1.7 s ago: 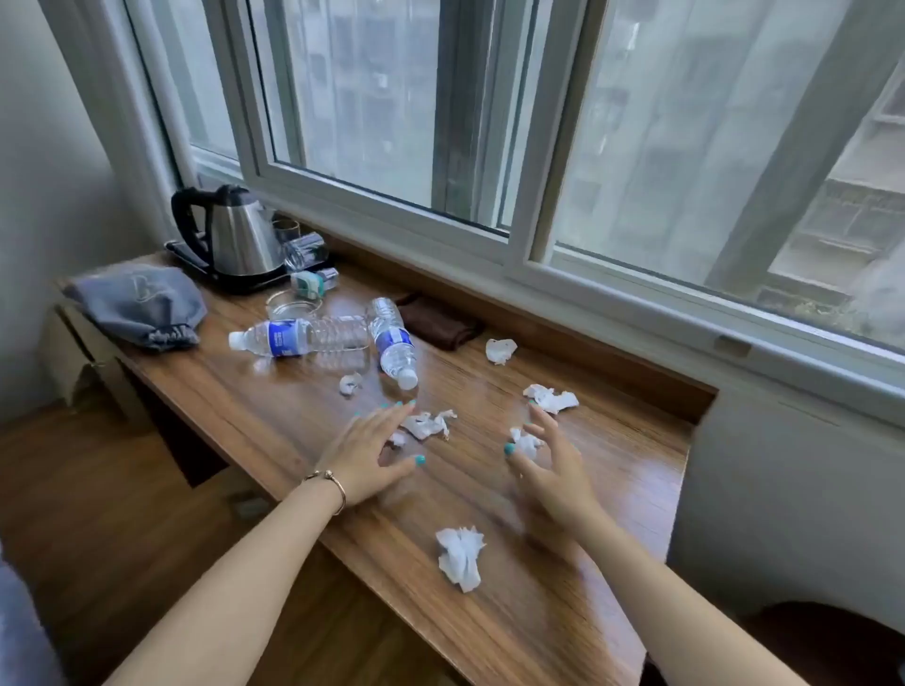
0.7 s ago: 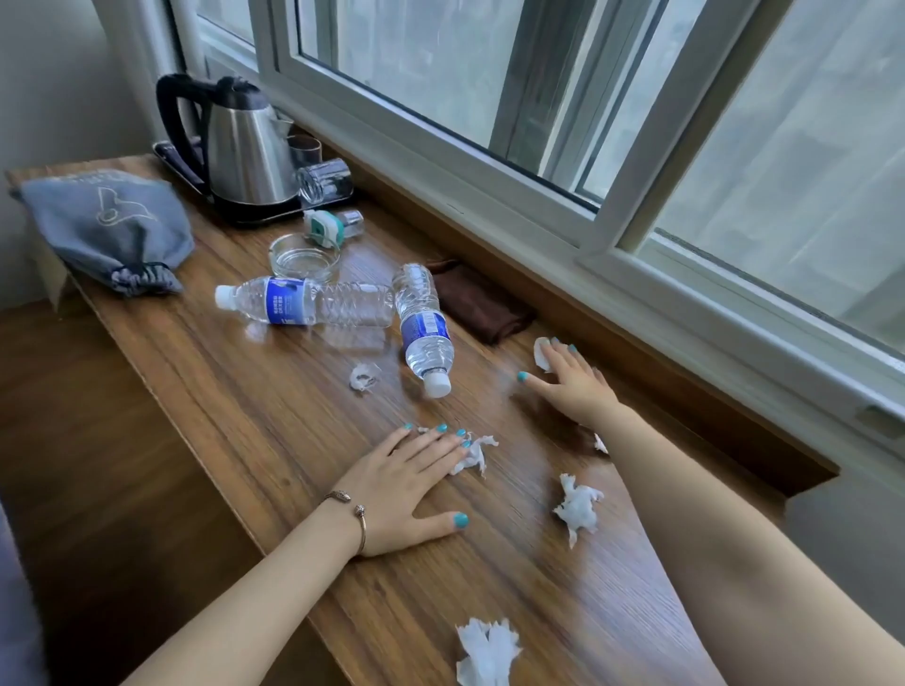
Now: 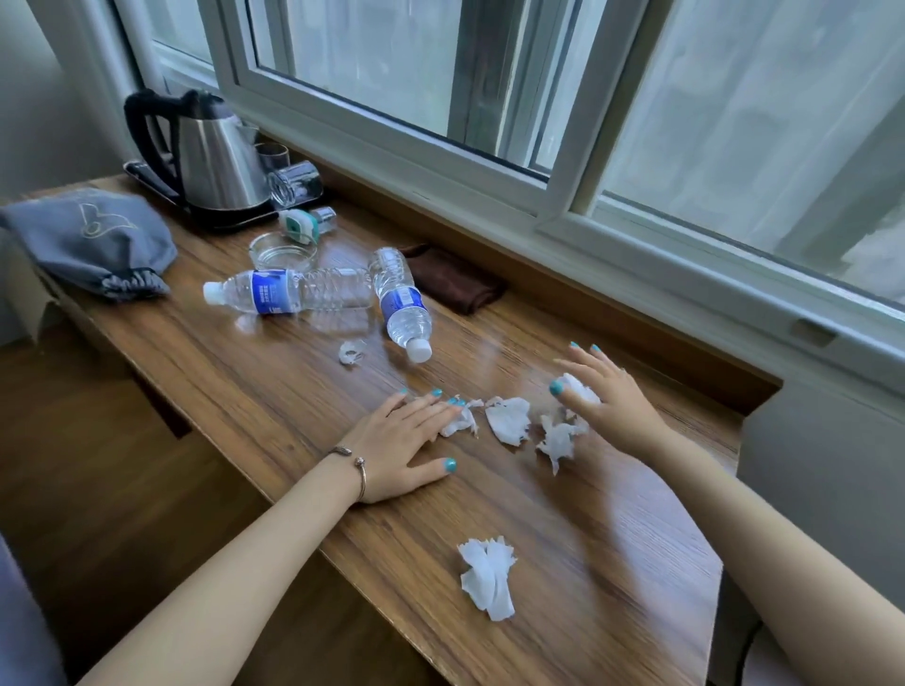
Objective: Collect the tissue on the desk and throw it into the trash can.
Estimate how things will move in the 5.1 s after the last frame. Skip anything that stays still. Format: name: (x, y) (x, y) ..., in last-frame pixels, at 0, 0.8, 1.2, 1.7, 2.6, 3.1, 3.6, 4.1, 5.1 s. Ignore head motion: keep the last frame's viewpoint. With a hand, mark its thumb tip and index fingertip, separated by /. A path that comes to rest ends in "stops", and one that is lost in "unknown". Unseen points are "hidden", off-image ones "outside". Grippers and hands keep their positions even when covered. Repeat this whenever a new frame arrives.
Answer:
crumpled white tissues: (512, 421) (511, 446) (504, 449) (497, 449) (493, 444) (491, 442) (499, 449) (499, 426) (499, 435)
left hand: (453, 459)/(461, 397) (471, 445)/(480, 390) (440, 449)/(454, 390) (452, 483)/(457, 409) (399, 381)/(369, 347) (389, 409)/(373, 373) (474, 462)/(456, 390) (483, 420)/(450, 382) (500, 466)/(468, 393)
right hand: (553, 385)/(551, 361) (527, 589)/(518, 497) (462, 575)/(458, 493) (540, 485)/(562, 418) (594, 442)/(583, 400) (584, 448)/(574, 406) (606, 444)/(591, 402) (539, 414)/(503, 390) (523, 456)/(515, 379)

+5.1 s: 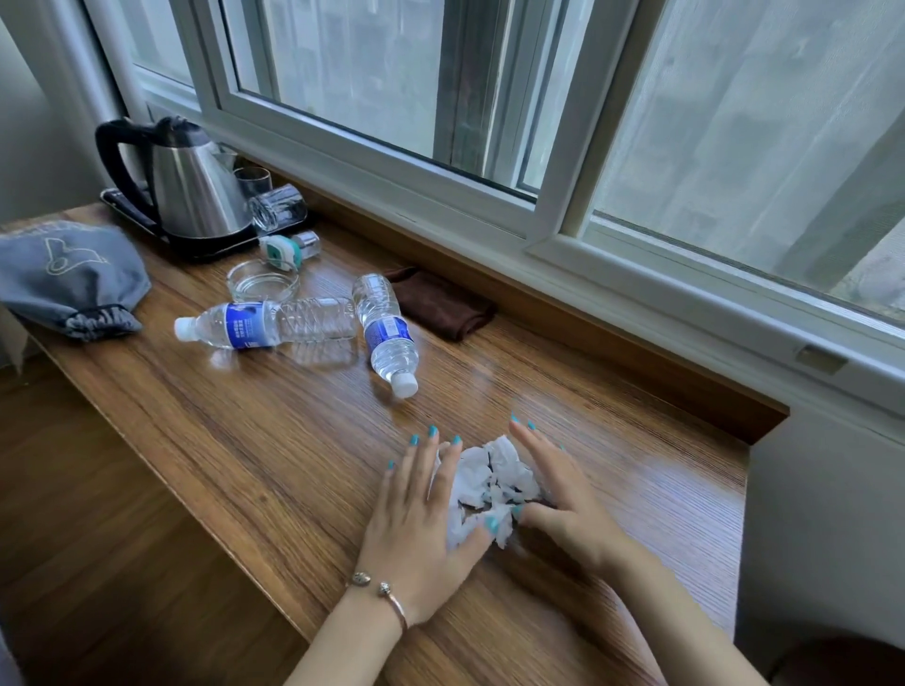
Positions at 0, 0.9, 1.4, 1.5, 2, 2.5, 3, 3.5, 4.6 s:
crumpled white tissues: (486, 487) (485, 502) (509, 512) (527, 520) outside outside hidden hidden outside
left hand: (488, 520)/(453, 437) (473, 513)/(465, 493) (487, 514)/(492, 502) (515, 527)/(513, 514) outside unknown
right hand: (513, 508)/(504, 421) (486, 508)/(480, 491) (512, 521)/(516, 522) (528, 533)/(532, 532) outside outside unknown

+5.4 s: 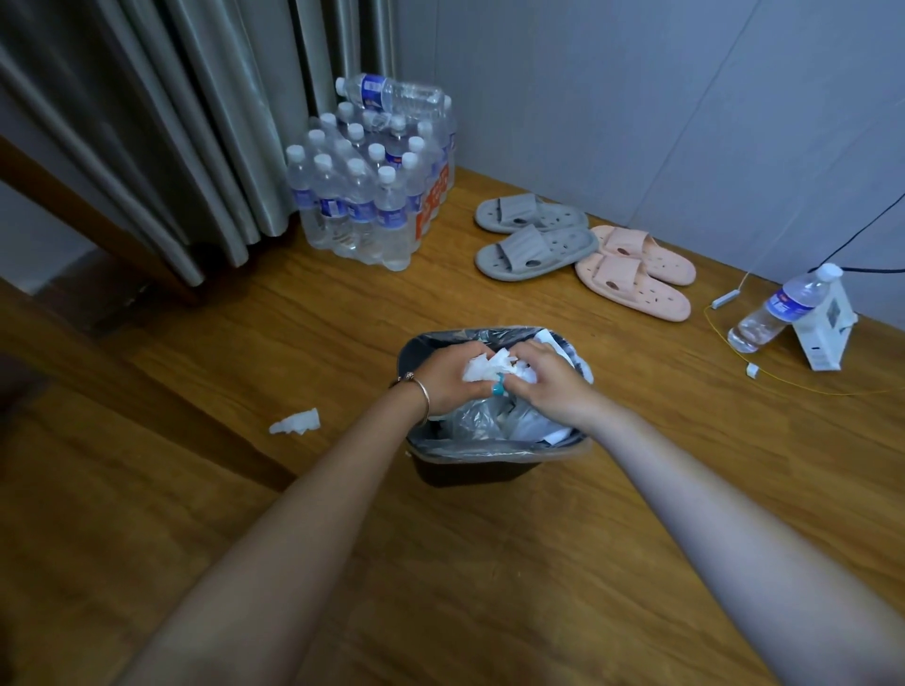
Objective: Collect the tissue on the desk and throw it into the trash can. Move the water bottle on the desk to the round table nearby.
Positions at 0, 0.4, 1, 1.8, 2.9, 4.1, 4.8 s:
crumpled white tissues: (498, 368) (492, 374) (502, 395) (502, 395) hidden hidden hidden
left hand: (499, 386)/(497, 362) (496, 400)/(494, 365) (495, 408)/(497, 352) (540, 367)/(506, 338) unknown
right hand: (500, 375)/(502, 368) (496, 385)/(500, 366) (500, 396)/(496, 364) (564, 341)/(557, 292) unknown

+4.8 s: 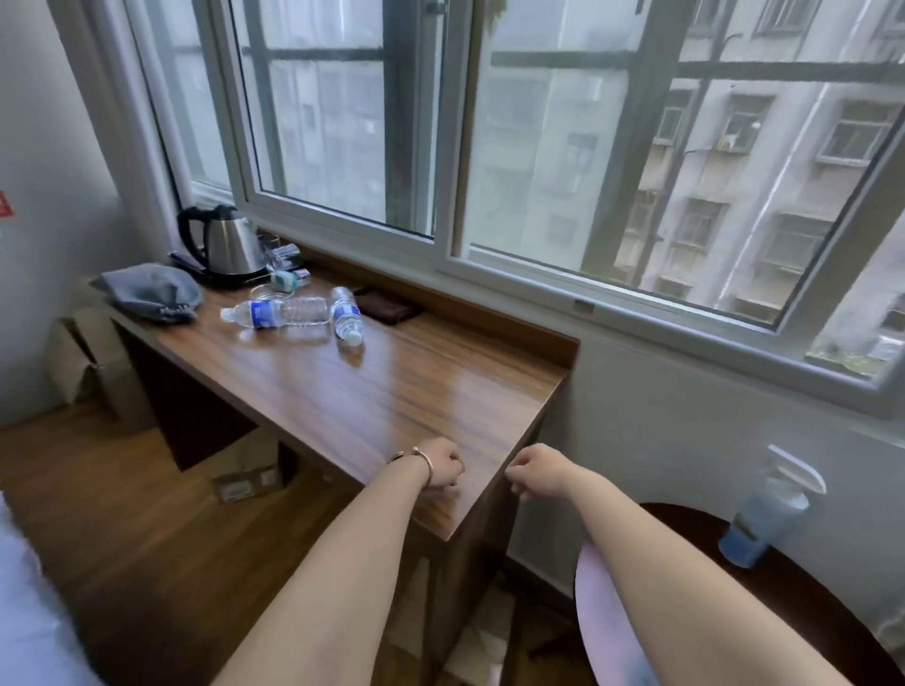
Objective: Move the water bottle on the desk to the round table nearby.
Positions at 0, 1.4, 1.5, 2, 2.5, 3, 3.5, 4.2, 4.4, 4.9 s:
clear water bottle with blue label: (279, 313) (279, 313) (279, 313) (280, 320) (283, 323) (278, 336) (298, 356) (304, 363) (290, 361) (284, 368)
clear water bottle with blue label: (345, 315) (345, 315) (345, 315) (345, 315) (345, 315) (345, 315) (346, 318) (349, 332) (344, 343) (360, 346)
left hand: (451, 463)/(460, 475) (274, 333)/(272, 322) (285, 324)/(274, 317) (275, 320)/(258, 294) (272, 305)/(266, 299) (269, 306)/(256, 307) (288, 317)/(278, 309) (307, 326)/(305, 309) (297, 325)/(302, 308) (302, 326)/(298, 305)
right hand: (509, 471)/(509, 479) (361, 344)/(364, 343) (366, 334)/(370, 331) (292, 314)/(291, 293) (281, 315)/(288, 293) (262, 329)/(268, 313) (340, 299)/(322, 288) (347, 333)/(320, 314) (333, 343)/(317, 323) (322, 341)/(336, 317)

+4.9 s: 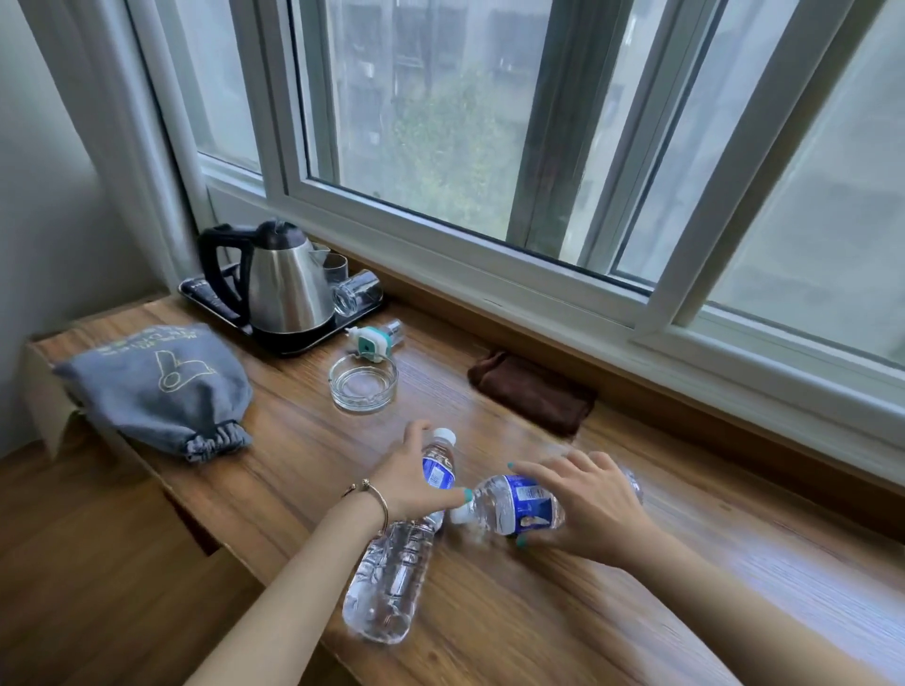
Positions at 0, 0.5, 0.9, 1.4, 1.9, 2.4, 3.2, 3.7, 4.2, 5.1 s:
clear water bottle with blue label: (409, 535) (410, 523) (484, 491) (569, 526) (839, 659) outside outside outside outside outside
clear water bottle with blue label: (544, 502) (564, 507) (612, 506) (693, 566) outside hidden outside outside outside outside
left hand: (465, 497)/(432, 427) (464, 471)/(437, 442) (530, 447)/(503, 392) (628, 534)/(608, 439) outside/(878, 551) unknown
right hand: (514, 539)/(510, 459) (518, 531)/(533, 468) (557, 512)/(616, 466) (650, 553)/(727, 522) outside unknown

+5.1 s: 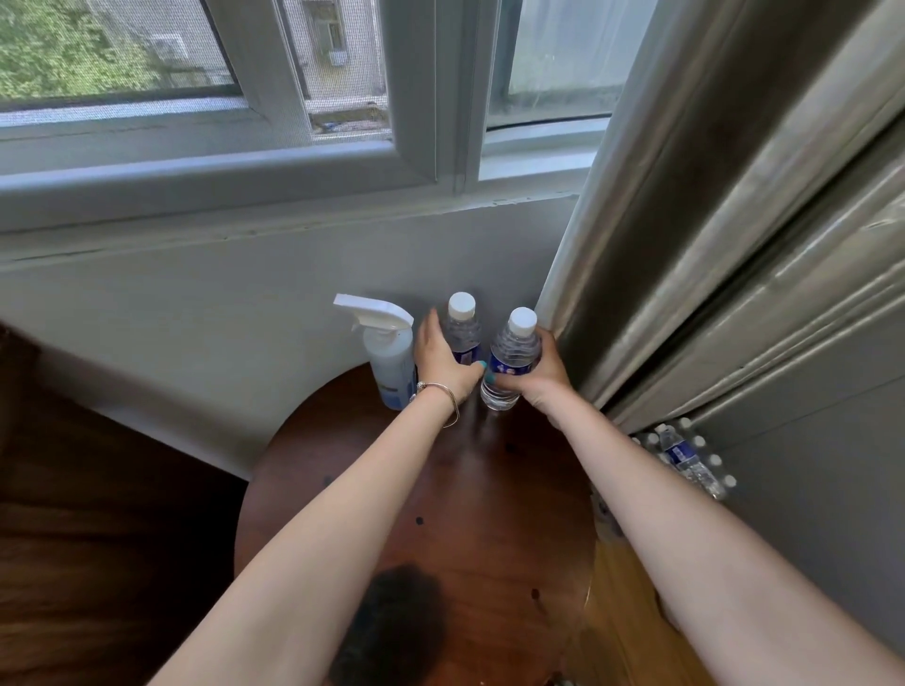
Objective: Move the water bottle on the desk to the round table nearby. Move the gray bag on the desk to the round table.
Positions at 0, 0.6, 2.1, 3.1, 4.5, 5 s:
left hand: (485, 364)/(431, 309) (482, 397)/(421, 354) outside unknown
right hand: (488, 382)/(523, 334) (502, 418)/(556, 366) outside unknown

